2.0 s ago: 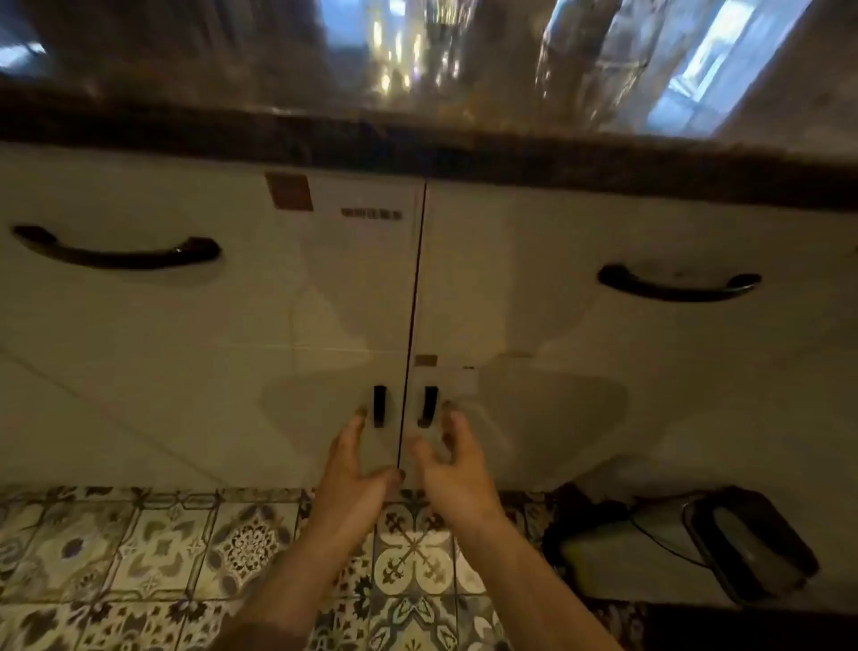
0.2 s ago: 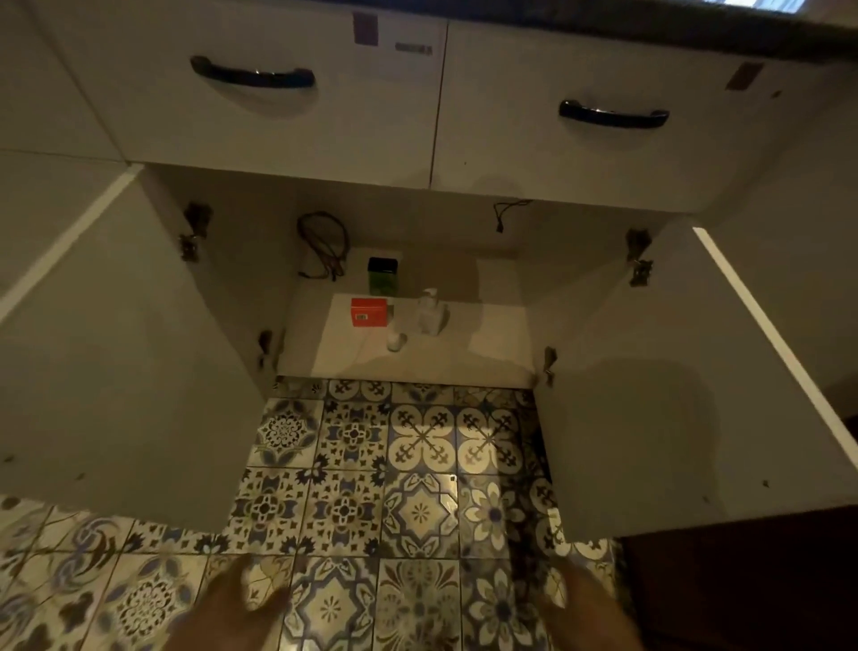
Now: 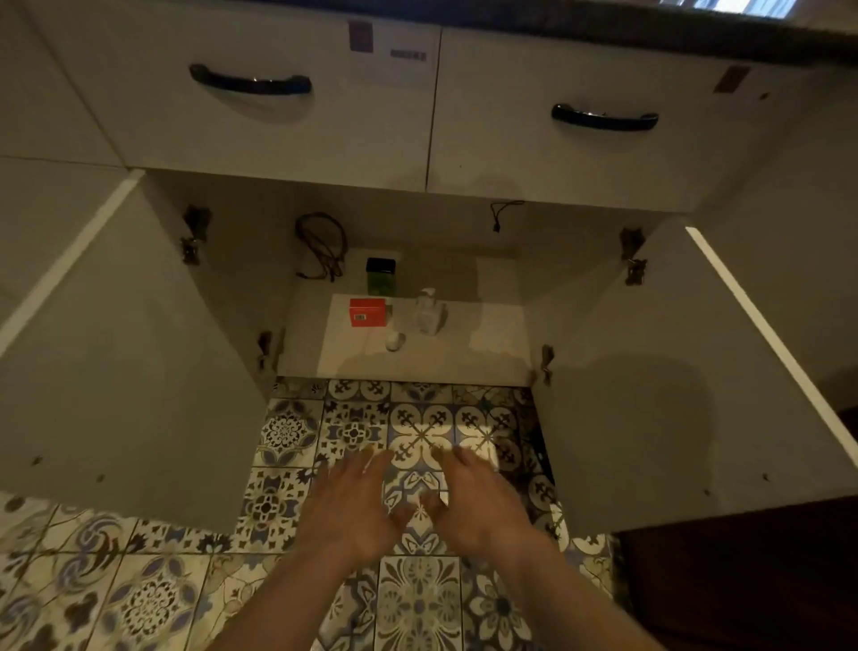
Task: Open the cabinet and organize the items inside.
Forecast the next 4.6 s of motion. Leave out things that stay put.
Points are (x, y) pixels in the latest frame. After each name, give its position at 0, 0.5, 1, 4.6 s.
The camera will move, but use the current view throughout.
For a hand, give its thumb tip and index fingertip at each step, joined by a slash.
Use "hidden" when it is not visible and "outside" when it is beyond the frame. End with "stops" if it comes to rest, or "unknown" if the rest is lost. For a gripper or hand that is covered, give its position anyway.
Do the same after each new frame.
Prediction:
left hand: (415, 489)/(389, 433) (404, 377)/(382, 301) (376, 354)/(364, 309) (398, 337)/(395, 324)
right hand: (425, 487)/(434, 442) (452, 368)/(465, 314) (421, 356)/(433, 322) (387, 280)/(393, 265)

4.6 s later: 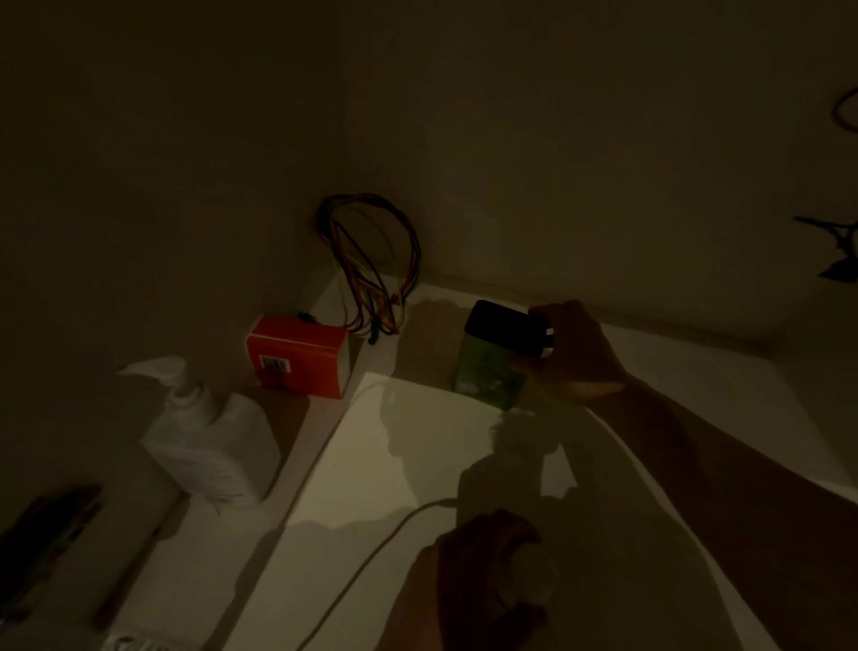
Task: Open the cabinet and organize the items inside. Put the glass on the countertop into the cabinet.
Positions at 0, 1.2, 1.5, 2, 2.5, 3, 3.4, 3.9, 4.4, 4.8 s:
green tin with black lid: (499, 354) (297, 379) (280, 373) (270, 378) (264, 378) (264, 378) (264, 378) (264, 378) (264, 378) hidden
small white jar: (526, 575) hidden hidden hidden (171, 525) (171, 525) (171, 525) (171, 525) hidden hidden
left hand: (563, 585)/(539, 511) (129, 630)/(155, 529) (115, 582)/(133, 526) (105, 600)/(131, 517) (426, 621)/(396, 494) (574, 586)/(525, 472) (636, 647)/(549, 495) unknown
right hand: (515, 361)/(532, 326) (287, 401)/(301, 357) (248, 394)/(274, 347) (244, 367)/(260, 329) (453, 443)/(475, 406) (623, 557)/(654, 506) (659, 609)/(673, 542) unknown

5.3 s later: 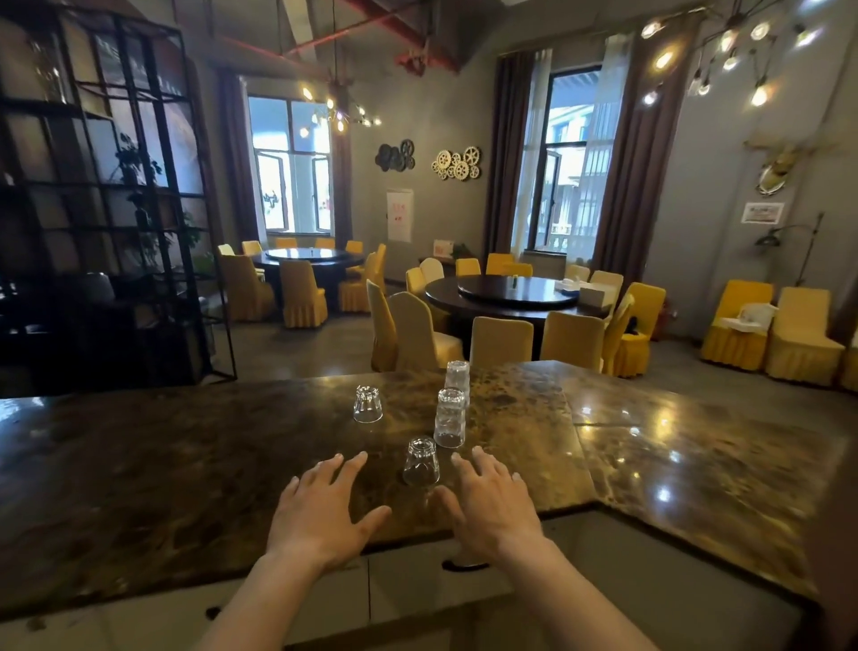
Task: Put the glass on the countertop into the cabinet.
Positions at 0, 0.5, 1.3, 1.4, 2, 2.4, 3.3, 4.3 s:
short clear glass: (421, 462) (421, 462) (396, 415) (381, 410) (409, 424) stops
short clear glass: (367, 404) (367, 404) (367, 404) (367, 404) (367, 404) (367, 404) (321, 415) (363, 428)
tall textured glass: (450, 419) (450, 419) (439, 404) (439, 376) (456, 403) stops
tall textured glass: (457, 380) (457, 380) (457, 380) (457, 380) (457, 380) (457, 380) (505, 388) (507, 407)
left hand: (387, 503)/(362, 443) (420, 463)/(402, 416) (413, 424)/(396, 412) (395, 418)/(374, 407) (428, 434)/(406, 404) (380, 402)/(371, 379) (338, 409)/(320, 406) (381, 447)/(359, 416)
right hand: (439, 484)/(453, 450) (451, 436)/(462, 409) (444, 402)/(440, 388) (438, 390)/(449, 371) (439, 416)/(455, 395) (489, 411)/(488, 392) (504, 384)/(502, 393) (491, 418)/(511, 403)

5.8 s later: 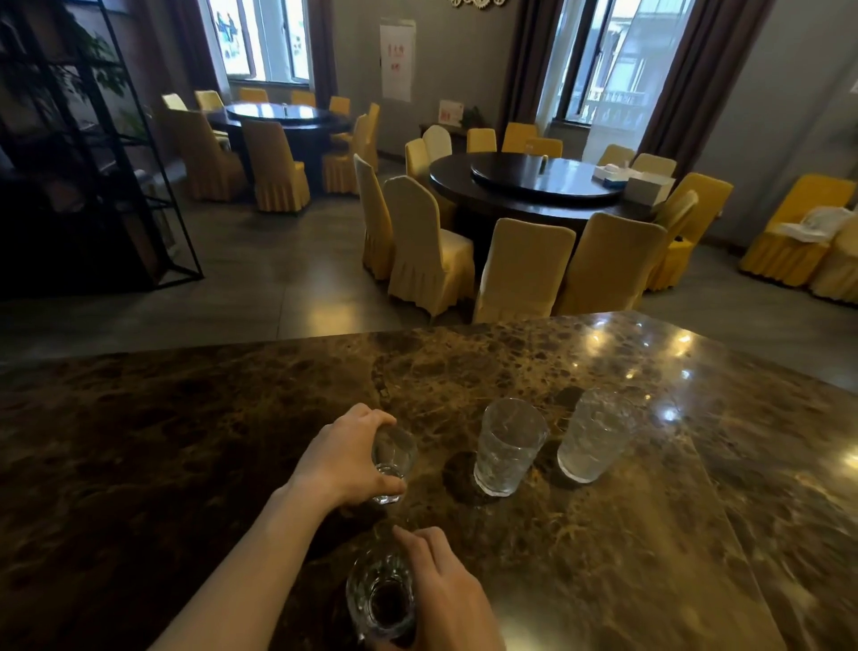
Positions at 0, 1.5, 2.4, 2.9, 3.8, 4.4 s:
short clear glass: (383, 591) (394, 581) (394, 581) (394, 581) (394, 581) (408, 578)
short clear glass: (390, 463) (411, 483) (411, 483) (411, 483) (411, 483) (377, 485)
tall textured glass: (508, 447) (508, 453) (471, 451) (473, 452) (465, 457) (465, 457)
tall textured glass: (595, 435) (592, 433) (491, 550) (494, 547) (489, 553) (489, 553)
left hand: (410, 483)/(397, 412) (532, 472)/(529, 397) (492, 469)/(492, 395) (496, 472)/(491, 393) (434, 617)/(394, 470) (428, 627)/(423, 511)
right hand: (358, 621)/(384, 510) (597, 444)/(604, 381) (490, 592)/(476, 462) (495, 587)/(483, 456) (413, 438)/(399, 379) (402, 489)/(347, 449)

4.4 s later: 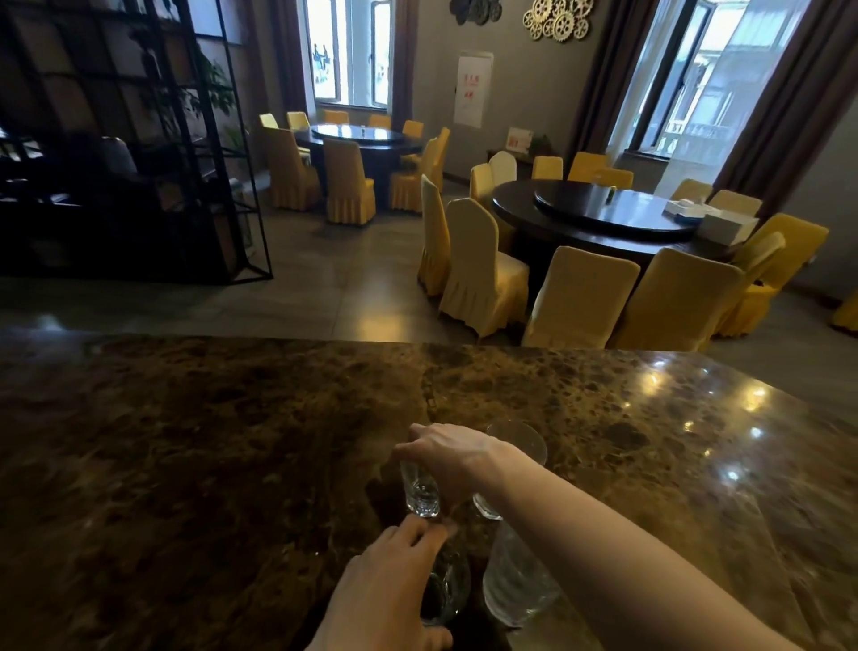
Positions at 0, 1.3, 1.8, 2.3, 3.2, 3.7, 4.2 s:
short clear glass: (440, 583) outside outside outside outside outside outside
short clear glass: (421, 486) outside outside outside outside outside outside
left hand: (458, 630)/(463, 517) outside outside outside outside outside outside
right hand: (443, 495)/(395, 448) outside/(428, 567) outside outside outside outside outside

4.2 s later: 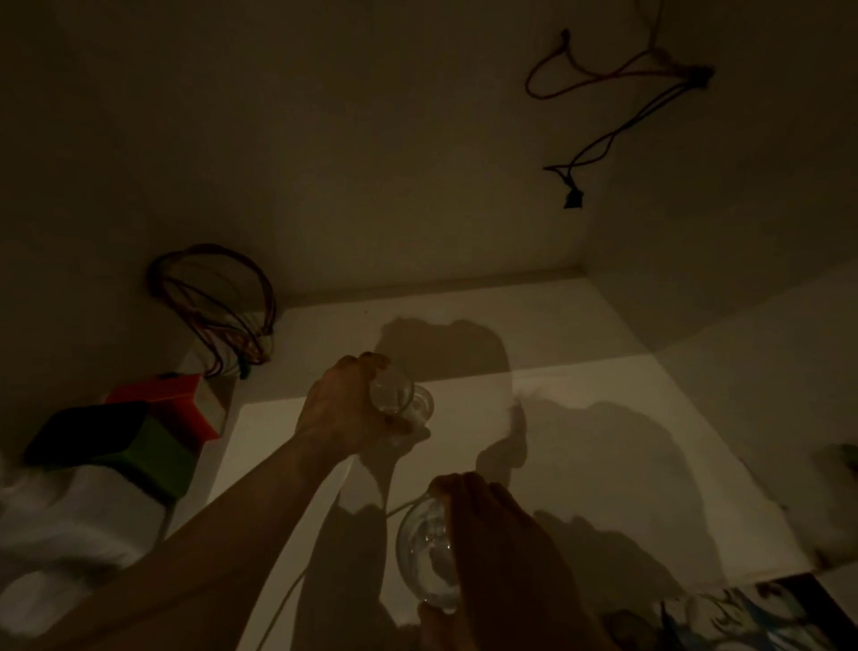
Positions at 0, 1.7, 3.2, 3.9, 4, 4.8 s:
short clear glass: (398, 395) (374, 412) hidden hidden hidden hidden
short clear glass: (433, 550) (365, 498) hidden hidden hidden hidden
left hand: (425, 431)/(390, 362) (333, 445)/(312, 394) unknown
right hand: (457, 603)/(440, 514) (347, 529)/(379, 436) unknown

